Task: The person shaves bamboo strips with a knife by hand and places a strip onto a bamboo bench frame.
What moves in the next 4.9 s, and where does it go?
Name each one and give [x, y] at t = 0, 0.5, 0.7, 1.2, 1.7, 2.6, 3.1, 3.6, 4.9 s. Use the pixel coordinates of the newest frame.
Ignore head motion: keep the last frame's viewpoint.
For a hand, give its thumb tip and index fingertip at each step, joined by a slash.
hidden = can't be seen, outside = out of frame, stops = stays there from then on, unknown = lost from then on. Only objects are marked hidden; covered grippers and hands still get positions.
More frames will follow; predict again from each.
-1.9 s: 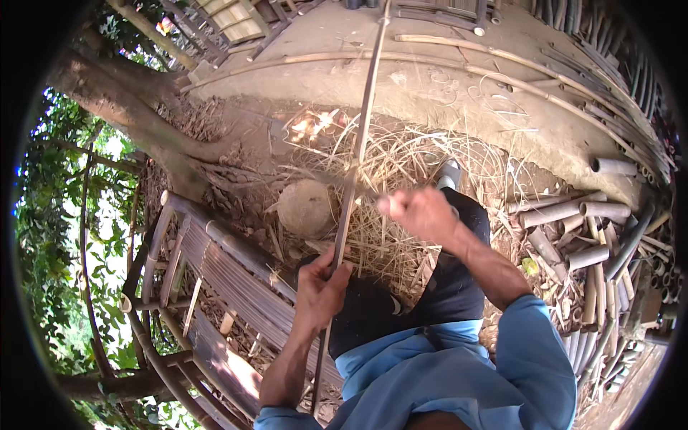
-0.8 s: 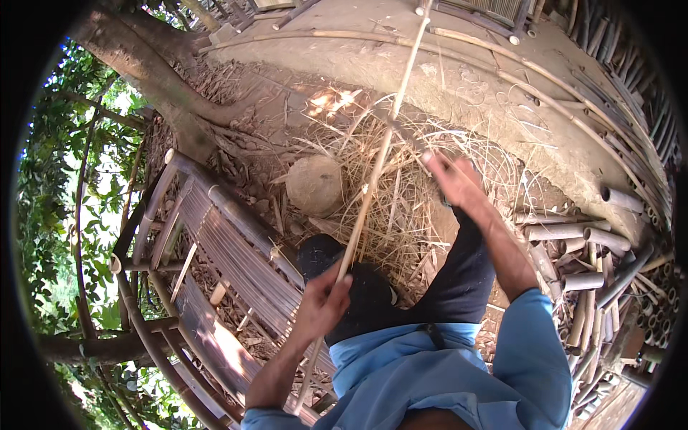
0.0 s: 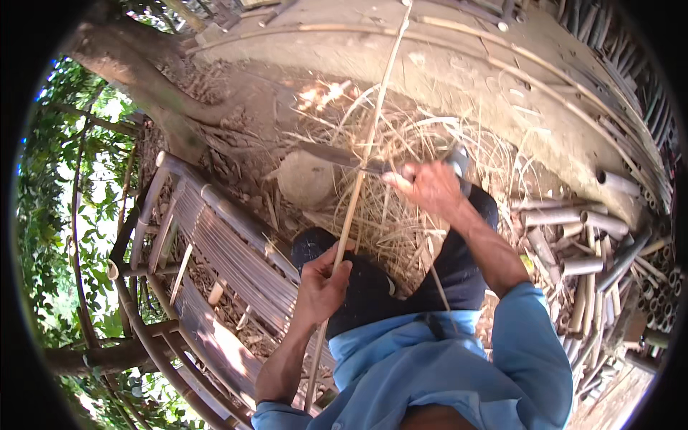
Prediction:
long knife with dark handle: [353, 161] [437, 97] [445, 79] [418, 104] [372, 158] [436, 79] [391, 153] [349, 196] [283, 203]
long thin bamboo strip: [356, 193] [388, 206] [394, 201] [356, 182] [365, 194] [362, 205] [208, 269] [179, 237] [205, 170]
left hand: [349, 275]/[352, 255] [342, 376]/[346, 358] [328, 365]/[333, 355] [323, 293]/[329, 286] [361, 264]/[363, 245] [282, 372]/[285, 371] [139, 361]/[128, 362] [105, 261]/[121, 246] [106, 171]/[140, 173]
right hand: [379, 220]/[399, 207] [449, 114]/[467, 126] [454, 101]/[467, 113] [436, 125]/[442, 143] [398, 181]/[415, 183] [441, 94]/[438, 115] [373, 148]/[374, 151] [349, 206]/[349, 197] [284, 211]/[290, 195]

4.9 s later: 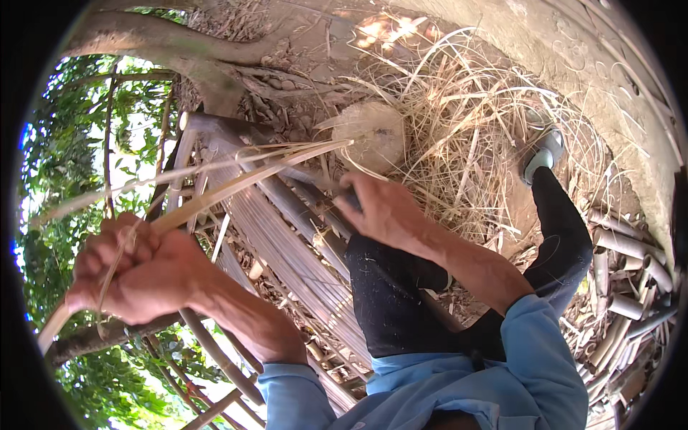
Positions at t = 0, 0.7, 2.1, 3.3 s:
long knife with dark handle: [342, 191] [392, 163] [385, 141] [353, 148]
long thin bamboo strip: [204, 201] [259, 232] [335, 213] [308, 220]
left hand: [68, 292]/[103, 271] [107, 393]/[122, 379] [183, 374]/[203, 354] [176, 391]/[191, 374]
right hand: [343, 205]/[352, 181] [415, 195]/[421, 180] [408, 165]/[416, 159] [380, 189]/[389, 186]

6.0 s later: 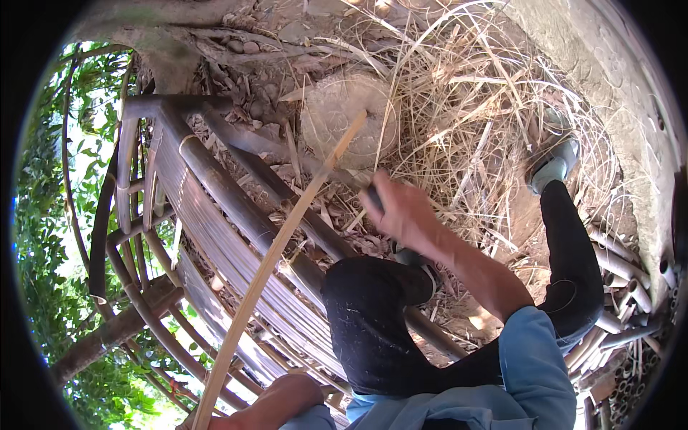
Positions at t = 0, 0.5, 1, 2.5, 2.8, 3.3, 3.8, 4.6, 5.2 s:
long knife with dark handle: [312, 164] [374, 117] [271, 247] [397, 271] [364, 326] [340, 301] [391, 287] [381, 312] [381, 336]
long thin bamboo strip: hidden hidden [268, 278] [199, 328] [220, 303] [226, 299] [238, 286] [250, 299] [256, 312]
right hand: [363, 199]/[375, 192] [401, 154]/[411, 150] [352, 239]/[363, 220] [417, 334]/[452, 322] [421, 355]/[452, 351] [430, 350]/[449, 344] [453, 340]/[476, 326] [447, 357]/[467, 357] [445, 372]/[465, 377]

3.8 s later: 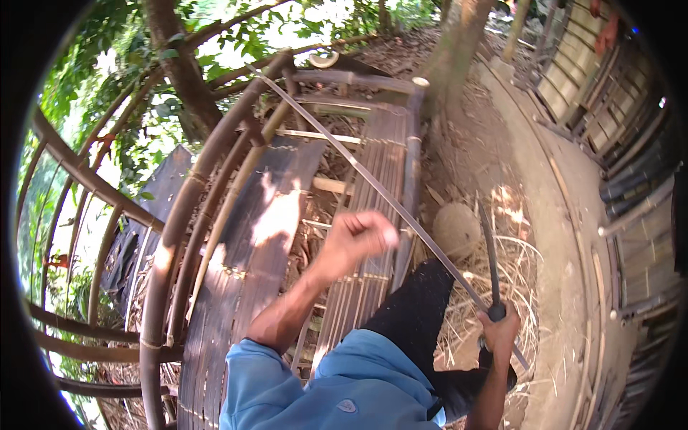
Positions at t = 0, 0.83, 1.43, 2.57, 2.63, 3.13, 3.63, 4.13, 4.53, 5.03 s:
long knife with dark handle: [491, 263] [490, 264] [491, 268] [522, 277] [525, 277] [516, 277] [504, 276] [500, 276] [497, 275] [489, 274]
long thin bamboo strip: [396, 204] [404, 215] [407, 222] hidden hidden [311, 212] [328, 235] [328, 237] [328, 237] [320, 240]
left hand: [391, 241]/[396, 241] [416, 348]/[420, 347] [414, 358]/[426, 365] unknown
right hand: [479, 316]/[497, 308] [480, 317]/[496, 313] [483, 318]/[498, 316] [494, 308]/[504, 312] [494, 307]/[502, 312] [488, 307]/[494, 313] [483, 307]/[491, 312] [480, 308]/[489, 311] [478, 308]/[487, 311] [473, 306]/[482, 309]

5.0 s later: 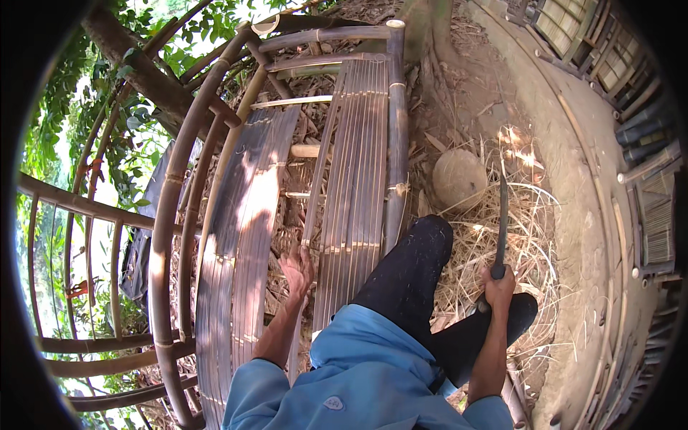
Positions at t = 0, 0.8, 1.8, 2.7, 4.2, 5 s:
long knife with dark handle: [502, 231] [523, 250] [516, 233] [511, 233] [531, 227] [538, 254]
long thin bamboo strip: [307, 220] [307, 220] [307, 220] [319, 249] [359, 218] [353, 205]
left hand: [303, 250]/[298, 246] outside [345, 246]/[340, 252] [321, 266]/[314, 264] [350, 236]/[352, 223] [184, 186]/[200, 193]
right hand: [485, 268]/[495, 271] [499, 272]/[507, 280] [494, 267]/[503, 270] [493, 266]/[499, 272] [511, 228]/[501, 228] [531, 241]/[530, 241]

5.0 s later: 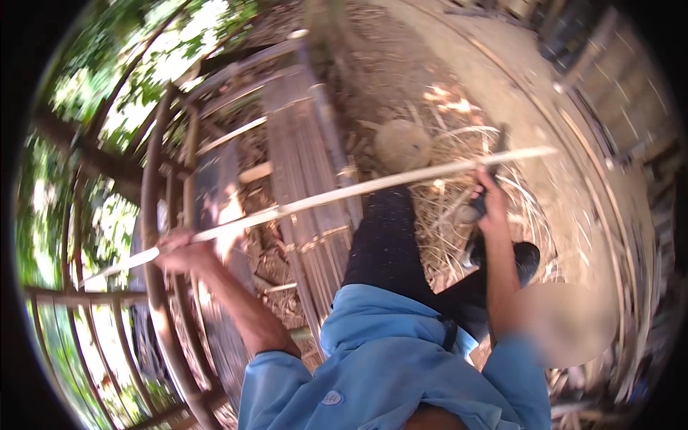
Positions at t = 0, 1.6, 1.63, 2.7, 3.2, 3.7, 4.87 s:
long knife with dark handle: [489, 177] [424, 141] [398, 142] [437, 158] [432, 163] [417, 160] [392, 156]
long thin bamboo strip: [306, 203] [451, 191] [453, 192] [463, 169] [431, 128] [331, 150] [389, 156]
left hand: [157, 238]/[172, 239] [476, 219]/[446, 245] [487, 214]/[451, 242] [504, 182]/[478, 201] [456, 87]/[444, 89] unknown
right hand: [478, 169]/[476, 169] [460, 234]/[489, 217] [459, 228]/[483, 212] [440, 201]/[449, 196] [439, 177]/[439, 181] [433, 196]/[443, 194] [418, 188]/[425, 187]

